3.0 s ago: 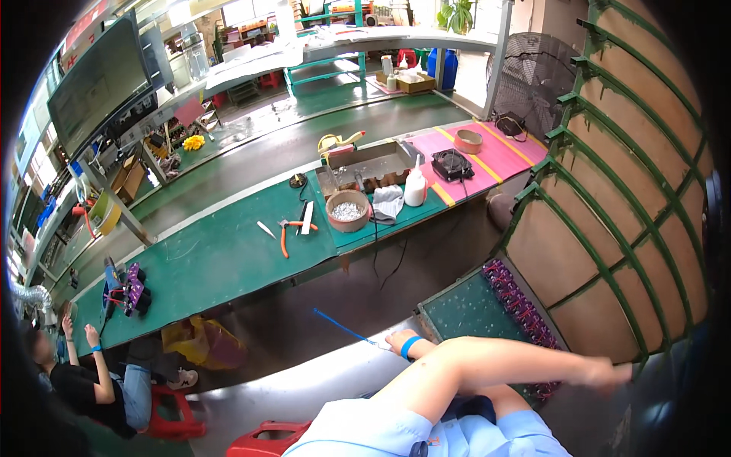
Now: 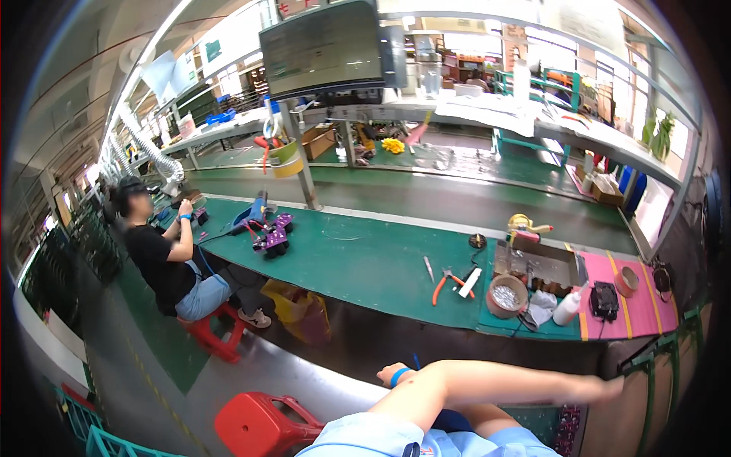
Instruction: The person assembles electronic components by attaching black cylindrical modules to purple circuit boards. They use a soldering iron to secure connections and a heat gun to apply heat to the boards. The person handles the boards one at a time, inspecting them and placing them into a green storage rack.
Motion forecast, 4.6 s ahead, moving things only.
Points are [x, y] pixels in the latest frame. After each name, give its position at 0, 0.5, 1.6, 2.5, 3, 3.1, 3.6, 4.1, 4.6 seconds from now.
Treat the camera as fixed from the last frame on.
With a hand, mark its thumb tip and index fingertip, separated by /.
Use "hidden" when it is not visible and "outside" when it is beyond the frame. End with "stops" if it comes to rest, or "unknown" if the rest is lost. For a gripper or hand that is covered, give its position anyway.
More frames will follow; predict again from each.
purple circuit board: [274, 241] [274, 241] [274, 241] [274, 241] [271, 235] [274, 232] [330, 230] [357, 250] [376, 261]
purple circuit board: [281, 224] [281, 224] [281, 224] [281, 224] [280, 219] [282, 217] [303, 239] [313, 245] [316, 248]
left hand: [617, 395]/[603, 423] [538, 431]/[531, 443] [430, 263]/[437, 275] [261, 233]/[254, 230] [275, 226]/[272, 229] [281, 220]/[277, 227] [323, 236]/[324, 238] [313, 246]/[317, 240] [349, 280]/[353, 268]

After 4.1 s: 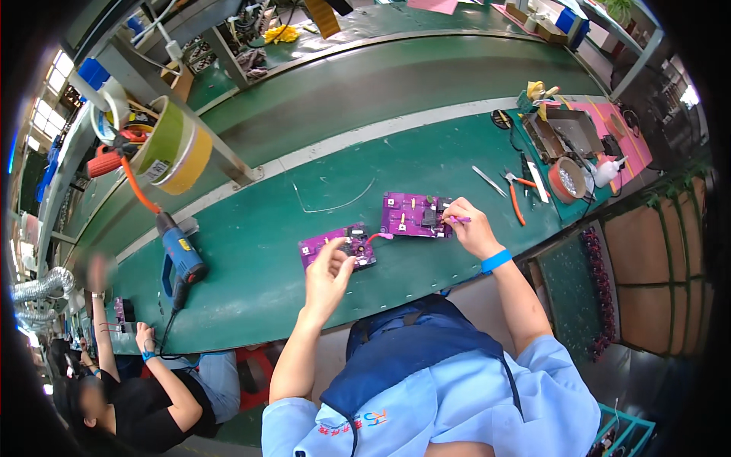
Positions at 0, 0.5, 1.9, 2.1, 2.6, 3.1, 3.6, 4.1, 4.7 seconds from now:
purple circuit board: [415, 216] [449, 214] [454, 211] [451, 214] [474, 211] [468, 197] stops
soldering iron: [574, 152] [574, 152] [574, 152] [574, 152] [574, 152] [573, 156] [587, 148] [547, 170] [509, 166]
thin silver solder wire: [323, 209] [323, 209] [323, 209] [323, 209] [323, 209] [323, 209] [352, 199] [379, 179] [369, 164]
left hand: [349, 259]/[345, 244] [427, 261]/[423, 243] [427, 227]/[402, 206] [423, 227]/[417, 219] [442, 213]/[439, 207] [419, 170]/[413, 168] [388, 184]/[385, 185] [440, 194]/[441, 192] [446, 194]/[446, 190]
right hand: [449, 220]/[448, 219] [482, 209]/[482, 204] [483, 232]/[481, 217] [483, 226]/[478, 210] [496, 226]/[491, 216] [593, 171]/[581, 168] [606, 170]/[597, 164] [546, 162]/[547, 165] [496, 167]/[495, 170]

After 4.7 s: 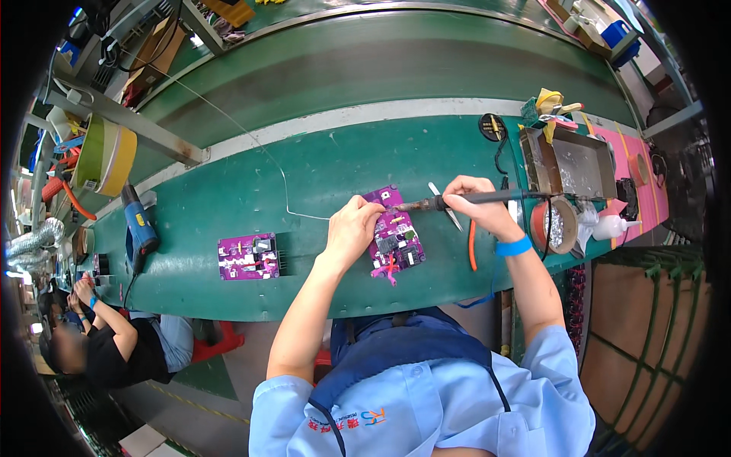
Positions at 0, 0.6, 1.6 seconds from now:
soldering iron: [468, 199] [470, 210] [579, 192]
thin silver solder wire: [281, 174] [273, 171] [282, 197]
left hand: [379, 214]/[381, 209] [355, 204]/[355, 201] [352, 269]/[344, 265]
right hand: [446, 199]/[448, 200] [446, 209]/[448, 210] [594, 207]/[583, 196]

